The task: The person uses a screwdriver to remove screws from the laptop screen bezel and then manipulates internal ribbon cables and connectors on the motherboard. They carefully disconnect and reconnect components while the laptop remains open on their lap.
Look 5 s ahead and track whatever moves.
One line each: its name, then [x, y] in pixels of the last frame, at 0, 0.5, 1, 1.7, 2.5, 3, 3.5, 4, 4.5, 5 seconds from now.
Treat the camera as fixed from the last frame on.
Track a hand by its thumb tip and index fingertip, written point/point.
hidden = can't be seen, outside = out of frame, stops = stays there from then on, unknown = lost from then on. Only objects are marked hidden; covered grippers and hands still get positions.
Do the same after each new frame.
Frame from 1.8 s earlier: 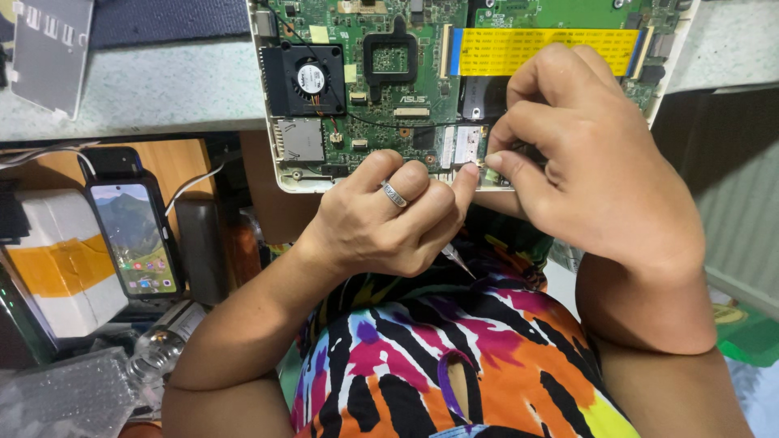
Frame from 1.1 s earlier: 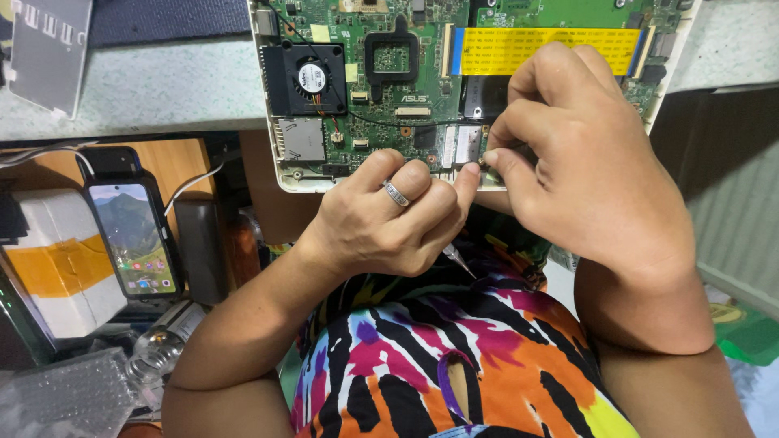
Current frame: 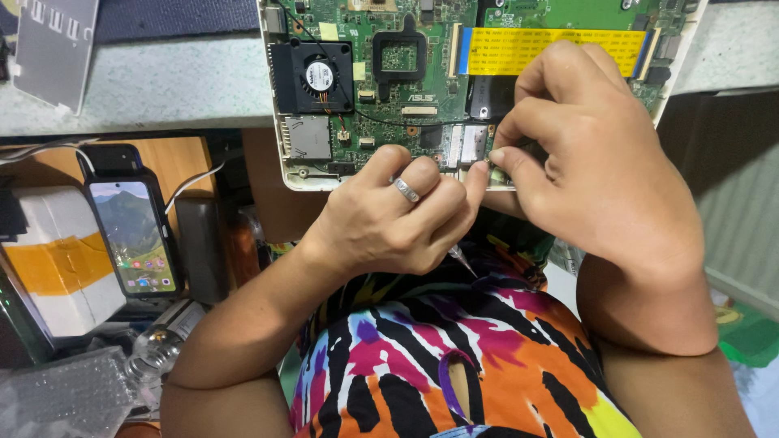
thin black antenna wire: [411, 124] [412, 122] [412, 122] [411, 123] [414, 110] [413, 103] [414, 102] [419, 102] [419, 104] [416, 108]
left hand: [453, 194]/[476, 162] [452, 194]/[469, 165] [454, 193]/[470, 163] [460, 189]/[476, 159] [461, 191]/[481, 156] [458, 187]/[482, 149] [455, 190]/[485, 150] [451, 185]/[481, 153] [452, 188]/[475, 159] [457, 184]/[492, 149]
right hand: [505, 157]/[512, 143] [505, 154]/[514, 139] [505, 156]/[513, 141] [505, 157]/[511, 139] [517, 175]/[515, 155] [515, 170]/[510, 150] [502, 161]/[511, 147] [502, 162]/[516, 149] [509, 158]/[520, 150] [508, 151]/[526, 140]

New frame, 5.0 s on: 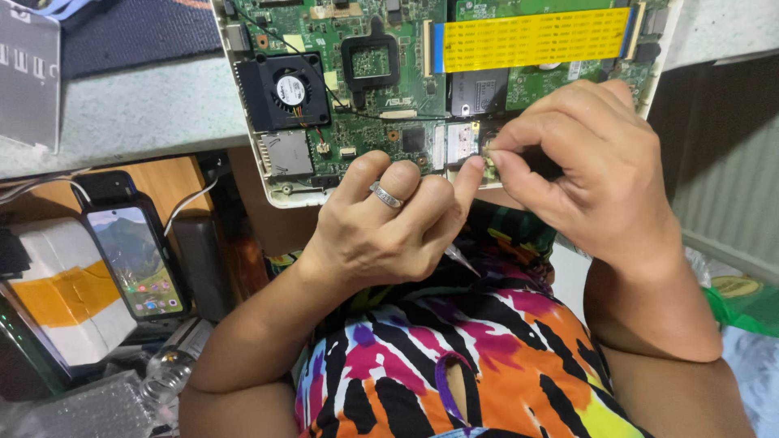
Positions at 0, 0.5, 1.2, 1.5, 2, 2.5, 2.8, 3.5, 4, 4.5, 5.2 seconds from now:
silver precision screwdriver: [453, 253] [450, 251] [453, 250] [450, 253] [445, 248] [448, 246] [449, 245] [447, 244] [440, 253] [461, 225] [458, 236]
thin black antenna wire: [392, 118] [384, 115] [387, 114] [388, 115] [402, 114] [406, 112] [405, 111] [405, 109] [418, 83] [397, 73] [406, 93]
left hand: [442, 193]/[475, 156] [435, 194]/[470, 161] [432, 190]/[455, 175] [434, 194]/[453, 175] [426, 193]/[442, 175] [428, 192]/[444, 174] [428, 193]/[444, 172] [430, 188]/[442, 172] [429, 170]/[450, 122] [419, 147]/[448, 86] [431, 151]/[454, 108]
right hand: [492, 154]/[509, 143] [498, 156]/[517, 142] [495, 159]/[506, 149] [491, 159]/[508, 148] [502, 161]/[518, 147] [501, 163]/[512, 149] [500, 165]/[512, 148] [505, 161]/[519, 143] [545, 152]/[553, 134] [574, 159]/[586, 159] [589, 119]/[593, 119]

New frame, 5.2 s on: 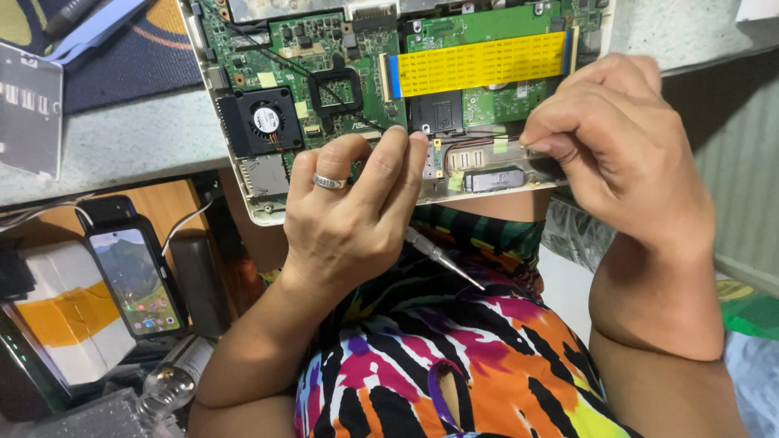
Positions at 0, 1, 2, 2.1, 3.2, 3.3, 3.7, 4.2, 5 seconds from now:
thin black antenna wire: [369, 120] [377, 110] [381, 103] stops
left hand: [396, 171]/[412, 131] [411, 172]/[429, 130] [411, 173]/[433, 127] [413, 172]/[431, 129] [411, 174]/[439, 128] [414, 173]/[439, 127] [413, 173]/[432, 127] [406, 174]/[426, 134] [430, 156]/[434, 115]
right hand: [538, 132]/[539, 132] [536, 129]/[532, 136] [568, 103]/[570, 111] [562, 108]/[566, 113] [523, 175]/[510, 173] [514, 188]/[502, 184] [504, 182]/[513, 174] [511, 147]/[523, 149] [498, 154]/[510, 160]

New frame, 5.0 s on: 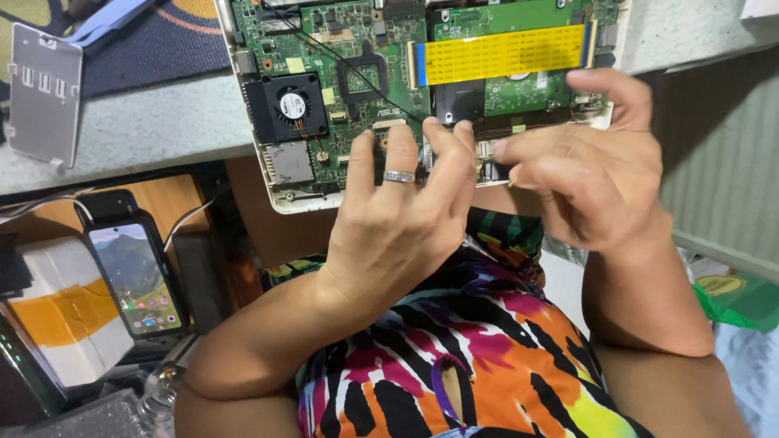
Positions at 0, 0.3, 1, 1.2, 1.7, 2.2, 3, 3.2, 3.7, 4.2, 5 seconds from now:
silver precision screwdriver: [444, 249] [448, 250] [379, 321] [390, 331] [376, 320] [366, 291] [364, 275] [362, 274] [361, 278] stops
thin black antenna wire: [396, 106] [395, 110] [396, 116] [397, 119] [403, 121] [407, 118] [399, 119] stops
left hand: [445, 161]/[451, 120] [430, 181]/[445, 131] [412, 248]/[436, 202] [434, 271]/[437, 236] [406, 243]/[391, 234] [382, 224]/[370, 222] [375, 212]/[364, 200] [376, 210]/[363, 201] [375, 210]/[361, 201] [375, 208]/[365, 204] [378, 213]/[368, 207]
right hand: [514, 159]/[527, 166] [502, 201]/[511, 197] [448, 239]/[450, 239] [439, 239]/[438, 238] [436, 228]/[432, 225] [450, 201]/[450, 184] [456, 204]/[453, 194] [463, 201]/[455, 194] [460, 203]/[447, 192] [469, 221]/[449, 197] [449, 203]/[465, 176]

